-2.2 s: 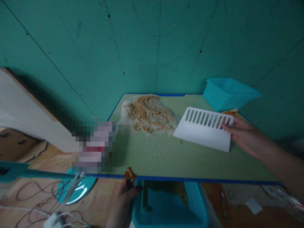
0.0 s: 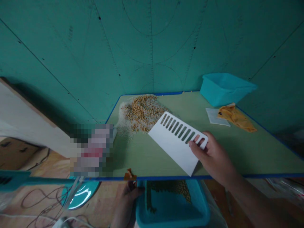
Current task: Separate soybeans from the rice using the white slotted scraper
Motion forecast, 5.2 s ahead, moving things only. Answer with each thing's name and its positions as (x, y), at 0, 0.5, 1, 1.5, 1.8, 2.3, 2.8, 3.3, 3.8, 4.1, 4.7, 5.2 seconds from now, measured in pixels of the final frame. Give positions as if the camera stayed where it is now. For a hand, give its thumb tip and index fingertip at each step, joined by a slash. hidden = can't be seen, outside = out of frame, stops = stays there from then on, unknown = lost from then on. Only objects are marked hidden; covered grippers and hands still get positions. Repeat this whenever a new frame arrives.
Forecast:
white slotted scraper: (180, 141) (202, 128) (199, 118) (185, 130) (186, 131) (186, 142) (188, 156) (189, 185) (175, 129) (157, 127) (164, 149) (158, 153)
left hand: (145, 187)/(143, 174) (146, 187)/(143, 171) (146, 187)/(143, 171) (147, 188)/(145, 172) (146, 187)/(144, 174) (146, 188)/(144, 174) (149, 189)/(146, 177) (150, 189)/(148, 178) (146, 189)/(143, 176) (144, 193)/(141, 170) (141, 190)/(136, 171) (132, 189)/(127, 171)
right hand: (189, 141)/(193, 142) (215, 127)/(218, 125) (209, 116)/(213, 115) (197, 139)/(196, 139) (199, 142)/(198, 141) (206, 151)/(199, 150) (209, 163)/(202, 163) (223, 193)/(208, 190) (192, 131)/(191, 131) (173, 126)/(172, 126) (182, 143)/(179, 146) (178, 147)/(175, 151)

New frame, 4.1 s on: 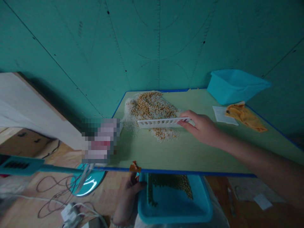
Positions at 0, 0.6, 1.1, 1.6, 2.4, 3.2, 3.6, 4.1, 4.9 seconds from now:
white slotted scraper: (162, 123) (169, 144) (163, 148) (179, 170) (186, 151) (185, 156) (186, 162) (185, 158) (188, 180)
left hand: (148, 184)/(145, 164) (145, 182)/(141, 164) (136, 180)/(132, 163) (138, 179)/(135, 165) (141, 180)/(139, 166) (142, 180)/(139, 171) (143, 179)/(141, 167) stops
right hand: (179, 122)/(178, 122) (188, 138)/(184, 142) (184, 142)/(180, 146) (206, 164)/(195, 167) (204, 148)/(198, 149) (204, 153)/(196, 155) (210, 158)/(199, 160) (208, 159)/(200, 160) (217, 178)/(207, 180)

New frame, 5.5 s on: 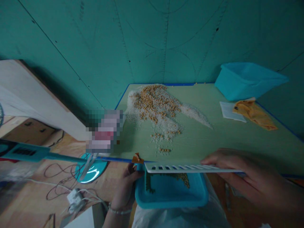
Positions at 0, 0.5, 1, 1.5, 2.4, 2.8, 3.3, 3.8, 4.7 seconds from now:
white slotted scraper: (191, 168) (197, 154) (199, 158) (197, 160) (200, 164) (198, 164) stops
right hand: (219, 169)/(207, 170) (218, 154)/(209, 152) (224, 157)/(213, 156) (227, 163)/(214, 161) (224, 165)/(213, 164) (221, 164)/(211, 163) (222, 168)/(212, 167) (222, 169)/(214, 169) (220, 170)/(211, 167)

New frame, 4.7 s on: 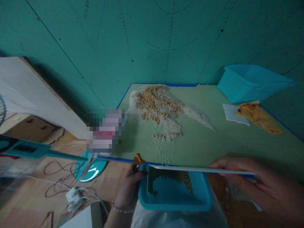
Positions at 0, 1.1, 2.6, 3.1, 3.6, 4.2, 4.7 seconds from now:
white slotted scraper: (201, 169) (165, 118) (200, 127) (199, 127) (199, 130) (197, 133) (197, 139)
right hand: (224, 174)/(215, 171) (179, 120)/(179, 119) (219, 131)/(218, 130) (217, 132)/(217, 130) (217, 133)/(216, 131) (217, 138)/(215, 136) (217, 143)/(215, 143)

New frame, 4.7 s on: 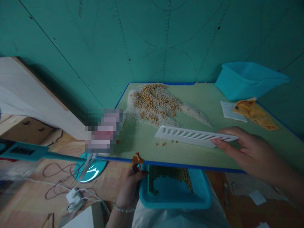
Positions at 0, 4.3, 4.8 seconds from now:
white slotted scraper: (195, 136) (214, 135) (222, 126)
right hand: (215, 140)/(212, 140) (237, 129)/(236, 124) (239, 124)/(239, 117)

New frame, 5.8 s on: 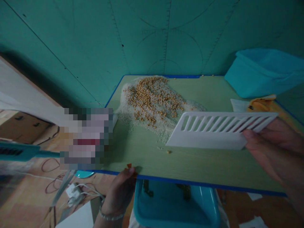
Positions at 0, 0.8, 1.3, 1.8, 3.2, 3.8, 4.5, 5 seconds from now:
white slotted scraper: (219, 130) (218, 139) (216, 140) (217, 141) (201, 159) (204, 164) (204, 183) (178, 167)
left hand: (135, 168)/(140, 163) (135, 168)/(137, 167) (135, 169)/(137, 167) (135, 169)/(137, 169) (135, 168)/(139, 169) (135, 168)/(138, 171) (137, 169)/(133, 175) (135, 168)/(134, 168)
right hand: (239, 129)/(237, 116) (238, 138)/(235, 126) (238, 139)/(234, 129) (240, 142)/(234, 129) (225, 161)/(221, 145) (225, 170)/(220, 161) (222, 188)/(213, 189) (207, 165)/(194, 169)

